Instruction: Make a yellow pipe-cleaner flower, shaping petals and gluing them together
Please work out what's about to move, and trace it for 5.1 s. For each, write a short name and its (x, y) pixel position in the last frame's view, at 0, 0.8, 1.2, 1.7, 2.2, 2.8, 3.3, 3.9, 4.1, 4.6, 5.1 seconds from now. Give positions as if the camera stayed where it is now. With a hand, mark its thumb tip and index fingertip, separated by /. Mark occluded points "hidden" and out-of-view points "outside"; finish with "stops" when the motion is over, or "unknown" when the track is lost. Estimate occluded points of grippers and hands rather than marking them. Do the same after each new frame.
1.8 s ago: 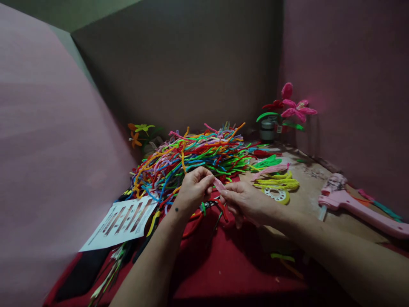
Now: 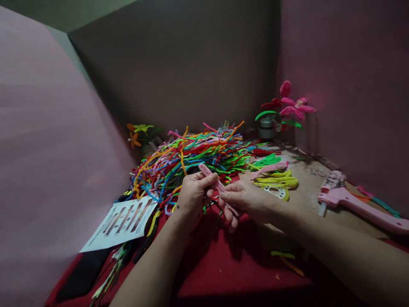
light pink pipe-cleaner petal: (215, 181) (218, 180) (218, 182) (219, 176) (219, 183) (217, 174) (215, 175) (211, 174) (215, 177) (228, 192) (228, 195)
left hand: (218, 173)/(215, 183) (213, 170)/(214, 177) (208, 169)/(210, 171) (226, 178)/(227, 186) (215, 172)/(214, 177) (227, 181)/(228, 184) (225, 178)/(222, 189) (218, 173)/(214, 182) (207, 168)/(200, 158) (229, 195)/(233, 201) (228, 198)/(230, 205)
right hand: (219, 194)/(221, 205) (220, 193)/(222, 201) (220, 194)/(221, 202) (222, 191)/(225, 198) (220, 195)/(223, 203) (223, 191)/(224, 197) (221, 191)/(223, 200) (224, 189)/(225, 197) (226, 190)/(226, 196) (232, 201)/(232, 207) (232, 202)/(236, 207)

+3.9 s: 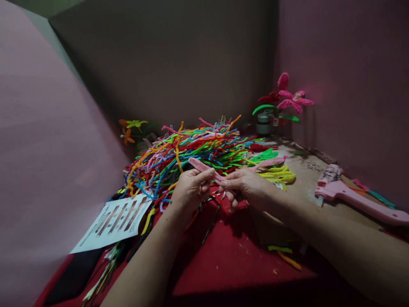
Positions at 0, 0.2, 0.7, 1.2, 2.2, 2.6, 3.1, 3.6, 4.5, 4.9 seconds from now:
light pink pipe-cleaner petal: (206, 170) (211, 172) (224, 187) (224, 191) (210, 168) (205, 167) (204, 166) (205, 168) (207, 171) (209, 171)
left hand: (214, 168)/(210, 178) (202, 163)/(195, 152) (225, 191)/(230, 196) (224, 194)/(227, 201) (202, 163)/(202, 172) (220, 171)/(219, 179) (220, 174)/(220, 178) (217, 170)/(216, 173) (211, 167)/(209, 173) (202, 164)/(199, 166)
right hand: (220, 184)/(221, 192) (222, 185)/(222, 192) (228, 197)/(229, 203) (228, 198)/(232, 203) (226, 178)/(228, 184) (221, 176)/(227, 187) (219, 177)/(223, 186) (221, 176)/(222, 183) (221, 178)/(221, 181) (222, 177)/(224, 183)

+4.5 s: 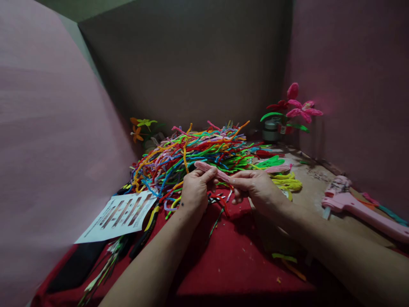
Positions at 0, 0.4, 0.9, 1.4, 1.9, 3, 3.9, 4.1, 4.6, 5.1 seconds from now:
light pink pipe-cleaner petal: (215, 172) (217, 173) (216, 173) (229, 180) (229, 194) (224, 178) (241, 190) (236, 179) (228, 180) (228, 183)
left hand: (219, 168)/(217, 175) (210, 165)/(207, 166) (205, 162)/(203, 163) (232, 186)/(233, 185) (228, 196)/(226, 203) (228, 182)/(224, 192) (235, 192)/(237, 199) (231, 184)/(233, 187) (226, 180)/(229, 182) (225, 187)/(229, 192)
right hand: (228, 179)/(228, 183) (229, 179)/(231, 185) (229, 179)/(232, 185) (234, 186)/(237, 193) (230, 197)/(238, 203) (232, 179)/(227, 178) (239, 188)/(241, 189) (236, 184)/(235, 182) (232, 183)/(226, 187) (233, 181)/(232, 187)

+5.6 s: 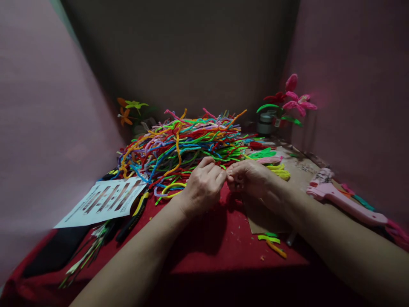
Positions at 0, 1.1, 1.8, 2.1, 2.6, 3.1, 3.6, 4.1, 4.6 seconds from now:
light pink pipe-cleaner petal: (227, 175) (223, 175) (205, 153) (209, 151) (208, 153) (210, 160) (213, 164) (211, 164) (210, 156)
left hand: (224, 178)/(224, 181) (220, 176)/(218, 182) (222, 160)/(224, 167) (225, 163)/(227, 165) (222, 160)/(221, 163) (218, 158)/(213, 166) (210, 153)/(207, 162) (204, 152)/(203, 161) (198, 142)/(203, 152)
right hand: (230, 176)/(231, 176) (223, 177)/(229, 185) (224, 162)/(227, 173) (224, 169)/(229, 176) (220, 170)/(229, 180) (221, 173)/(230, 183) (221, 176)/(229, 185) (220, 178)/(229, 187) (220, 172)/(228, 183)

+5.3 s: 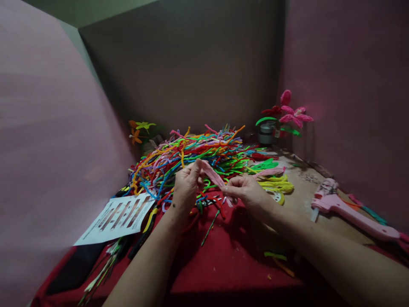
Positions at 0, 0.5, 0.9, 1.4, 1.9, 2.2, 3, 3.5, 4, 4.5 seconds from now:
light pink pipe-cleaner petal: (213, 176) (222, 165) (227, 161) (227, 163) (233, 165) (241, 170) (238, 167) (232, 171) (232, 172) (230, 175)
left hand: (204, 163)/(209, 168) (218, 170)/(219, 179) (231, 181)/(231, 188) (231, 182)/(233, 191) (234, 186)/(231, 196) (233, 190)/(231, 197) (238, 182)/(235, 193) (235, 180)/(233, 183) (233, 181)/(231, 185) (234, 182)/(233, 187)
right hand: (222, 189)/(230, 200) (227, 178)/(230, 189) (230, 178)/(232, 186) (228, 180)/(231, 187) (229, 181)/(233, 186) (229, 180)/(234, 185) (231, 175)/(231, 176) (235, 169)/(235, 170) (237, 177)/(233, 173) (236, 175)/(232, 176)

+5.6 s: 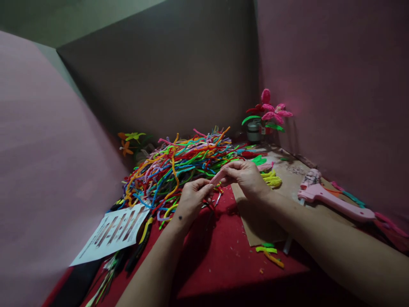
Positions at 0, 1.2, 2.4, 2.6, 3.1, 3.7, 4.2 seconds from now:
light pink pipe-cleaner petal: (218, 177) (215, 173) (255, 171) stops
left hand: (217, 185)/(218, 188) (207, 181)/(207, 187) (192, 171)/(192, 169) (176, 174)/(176, 172) (161, 176)/(161, 171) (174, 190)/(176, 180) (176, 190)/(177, 181)
right hand: (222, 168)/(222, 172) (221, 167)/(220, 166) (218, 248)/(226, 243) (218, 245)/(225, 244) (219, 246)/(223, 246) (220, 247)/(225, 246) (220, 241)/(219, 245)

